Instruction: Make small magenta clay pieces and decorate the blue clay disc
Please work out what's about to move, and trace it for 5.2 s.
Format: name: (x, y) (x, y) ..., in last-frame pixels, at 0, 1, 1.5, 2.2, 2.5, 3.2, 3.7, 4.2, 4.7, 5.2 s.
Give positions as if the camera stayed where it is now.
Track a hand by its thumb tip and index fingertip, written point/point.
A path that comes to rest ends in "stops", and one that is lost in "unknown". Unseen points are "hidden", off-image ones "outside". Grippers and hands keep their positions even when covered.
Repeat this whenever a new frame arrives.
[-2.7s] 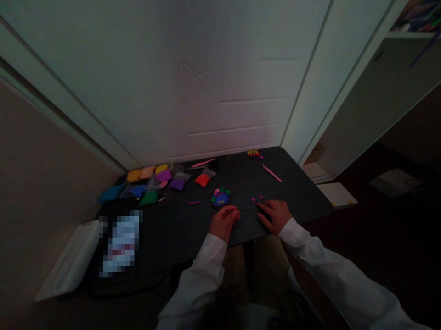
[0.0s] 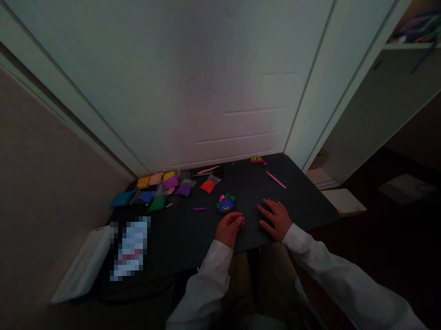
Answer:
right hand: (263, 223)/(260, 207) (264, 223)/(258, 212) (262, 225)/(257, 213) (260, 224)/(255, 214) (261, 225)/(255, 214) (265, 219)/(259, 212) (264, 222)/(257, 214) (267, 216)/(263, 206) stops

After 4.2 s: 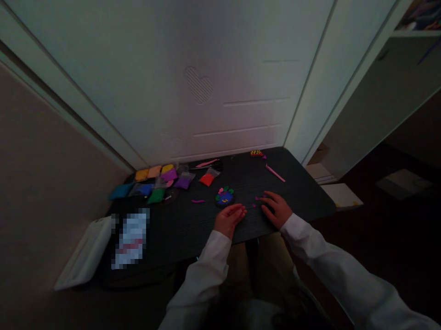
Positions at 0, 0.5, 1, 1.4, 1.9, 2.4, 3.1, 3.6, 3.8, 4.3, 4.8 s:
left hand: (241, 211)/(240, 206) (242, 210)/(242, 207) (241, 210)/(239, 210) (241, 211)/(241, 204) (240, 211)/(242, 206) (239, 210)/(241, 205) (242, 212)/(242, 209) (247, 216)/(246, 213) stops

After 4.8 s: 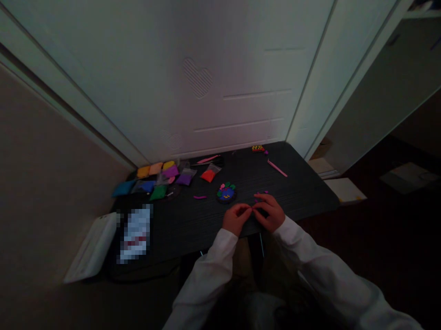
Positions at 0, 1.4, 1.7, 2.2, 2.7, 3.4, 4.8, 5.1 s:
small magenta clay piece: (252, 209) (277, 190) (275, 187) (275, 192) (277, 191) stops
right hand: (257, 212)/(253, 208) (278, 191)/(277, 187) (278, 190)/(275, 187) (275, 192)/(278, 194) (276, 191)/(278, 192) stops

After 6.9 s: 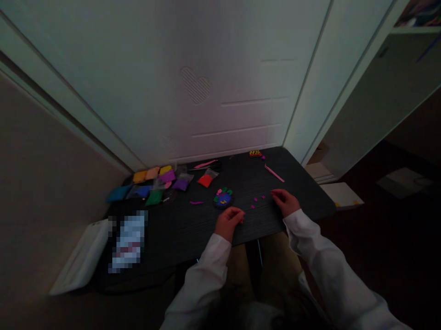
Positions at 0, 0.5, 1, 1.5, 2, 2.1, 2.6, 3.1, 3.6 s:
small magenta clay piece: (272, 192) (274, 193) (272, 193) (272, 193) (273, 193) (272, 192) (269, 199) (262, 209) (265, 207)
right hand: (274, 196)/(273, 192) (274, 196)/(273, 193) (274, 196)/(273, 192) (274, 196)/(273, 193) (275, 196)/(274, 192) (275, 196)/(274, 193) (270, 200)/(271, 198) (263, 210)/(263, 206) (270, 213)/(264, 206)

